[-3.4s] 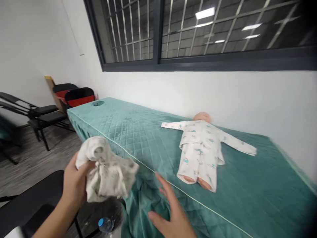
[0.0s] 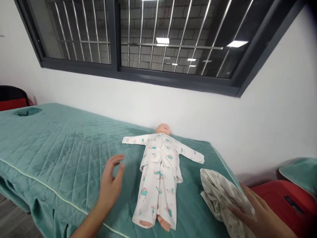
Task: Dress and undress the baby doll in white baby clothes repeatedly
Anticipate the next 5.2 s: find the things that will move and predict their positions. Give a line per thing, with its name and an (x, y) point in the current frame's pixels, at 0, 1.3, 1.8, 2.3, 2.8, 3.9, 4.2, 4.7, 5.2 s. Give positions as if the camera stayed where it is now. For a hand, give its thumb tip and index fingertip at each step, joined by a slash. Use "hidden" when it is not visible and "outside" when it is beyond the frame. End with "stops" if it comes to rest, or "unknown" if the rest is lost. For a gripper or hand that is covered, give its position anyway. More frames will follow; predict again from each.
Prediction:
cream baby garment bundle: (225, 202) (203, 165) stops
left hand: (122, 164)/(123, 158) (163, 134)/(167, 134) (163, 133)/(166, 133) (162, 134)/(167, 134) (164, 135)/(165, 137) (163, 141)/(164, 141) (163, 143)/(164, 142) (163, 145)/(163, 149) (161, 150)/(163, 150)
right hand: (227, 196)/(233, 179) (166, 138)/(165, 135) (165, 139)/(163, 134) (166, 138)/(164, 135) (166, 139)/(169, 135) (166, 146)/(163, 142) (166, 146)/(166, 142) (165, 149)/(168, 140) (163, 151)/(166, 140)

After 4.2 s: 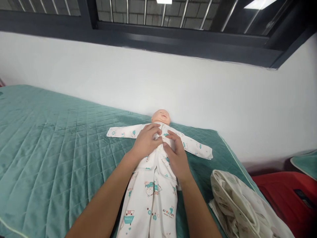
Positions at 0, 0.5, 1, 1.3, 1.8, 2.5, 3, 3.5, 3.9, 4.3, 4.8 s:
white printed baby shirt: (158, 149) (158, 148) (158, 149) (157, 148) (157, 148) (157, 148) (150, 150) (186, 158) (183, 160) (186, 160) (182, 164)
left hand: (160, 137)/(162, 136) (160, 143)/(160, 147) (157, 151)/(161, 149) (158, 151)/(162, 149) (157, 149)/(160, 149) (157, 148)/(163, 148) (156, 143)/(157, 145) (153, 131)/(153, 127) (138, 126)/(137, 129) (141, 128)/(141, 124) (139, 128)/(141, 125)
right hand: (165, 143)/(165, 137) (163, 147)/(167, 133) (161, 149)/(165, 134) (160, 149)/(165, 134) (160, 148)/(165, 134) (162, 149)/(158, 140) (176, 143)/(177, 144) (189, 136)/(180, 141) (180, 143)/(182, 144) (191, 142)/(192, 137) (181, 145)/(177, 136)

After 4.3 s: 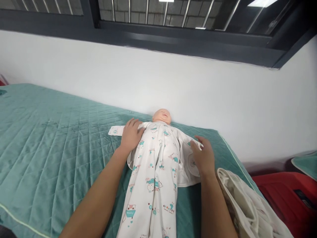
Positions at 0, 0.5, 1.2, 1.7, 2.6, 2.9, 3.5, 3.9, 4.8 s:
white printed baby shirt: (186, 159) (182, 163) (182, 158) (183, 166) (132, 152) (133, 151) (136, 150) stops
left hand: (142, 127)/(142, 123) (140, 127)/(142, 124) (139, 129)/(143, 125) (135, 129)/(139, 125) (136, 130)/(137, 121) (135, 125)/(134, 126) (129, 126)/(132, 123) (128, 129)/(132, 126) (128, 130)/(130, 127)
right hand: (191, 141)/(193, 136) (181, 144)/(178, 135) (186, 138)/(184, 132) (181, 144)/(185, 135) (139, 128)/(138, 127) (137, 128)/(136, 125) (141, 129)/(139, 126) (147, 126)/(145, 126) (141, 129)/(141, 128)

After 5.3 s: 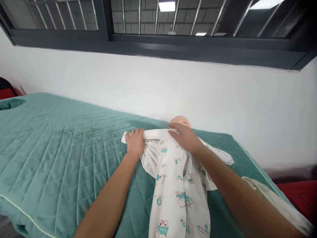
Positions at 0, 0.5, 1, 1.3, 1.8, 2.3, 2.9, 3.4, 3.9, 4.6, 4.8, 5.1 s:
baby doll: (177, 162) (182, 159) (178, 157) (176, 158) (172, 155) (170, 155) (170, 149) (168, 147) (169, 151) stops
white printed baby shirt: (149, 157) (207, 176) (208, 178) (205, 177) (201, 171) (200, 171) (199, 166) (201, 166) (205, 168) (209, 170) (211, 169) (209, 170)
left hand: (141, 137)/(144, 131) (162, 139)/(170, 135) (204, 148)/(203, 149) (206, 149)/(204, 145) (203, 152)/(203, 151) (202, 148)/(202, 146) (199, 138)/(200, 135) (197, 139)/(198, 134) (198, 146)/(200, 142) (200, 148)/(200, 142) (199, 146)/(200, 140) (199, 147)/(198, 141)
right hand: (171, 131)/(169, 126) (205, 147)/(200, 142) (208, 148)/(205, 145) (208, 149)/(206, 147) (212, 148)/(210, 147) (212, 147)/(209, 149) (221, 149)/(215, 148) (221, 145)/(215, 145) unknown

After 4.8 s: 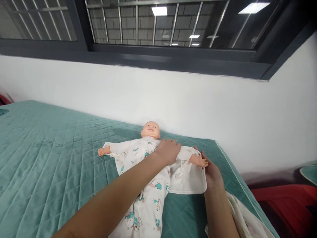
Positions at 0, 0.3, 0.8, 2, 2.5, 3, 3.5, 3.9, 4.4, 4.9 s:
baby doll: (147, 162) (147, 162) (144, 168) stops
white printed baby pants: (146, 206) (146, 206) (141, 194) (136, 225) (135, 230) (135, 230) (141, 210) (140, 219) (137, 226) (136, 232)
left hand: (175, 155)/(177, 149) (175, 156)/(174, 150) (146, 149)/(145, 139) (131, 163)/(128, 167) (128, 177)/(125, 177) (127, 175)/(126, 174) (135, 162)/(134, 161) (127, 190)/(127, 190) (125, 192)/(127, 191) outside/(118, 221)
right hand: (198, 154)/(196, 149) (201, 153)/(197, 151) (162, 152)/(163, 145) (146, 168)/(152, 169) (151, 178)/(153, 179) (153, 189)/(159, 191) (156, 187)/(163, 177) (157, 188)/(163, 187) (152, 222)/(159, 229) (151, 222)/(154, 217)

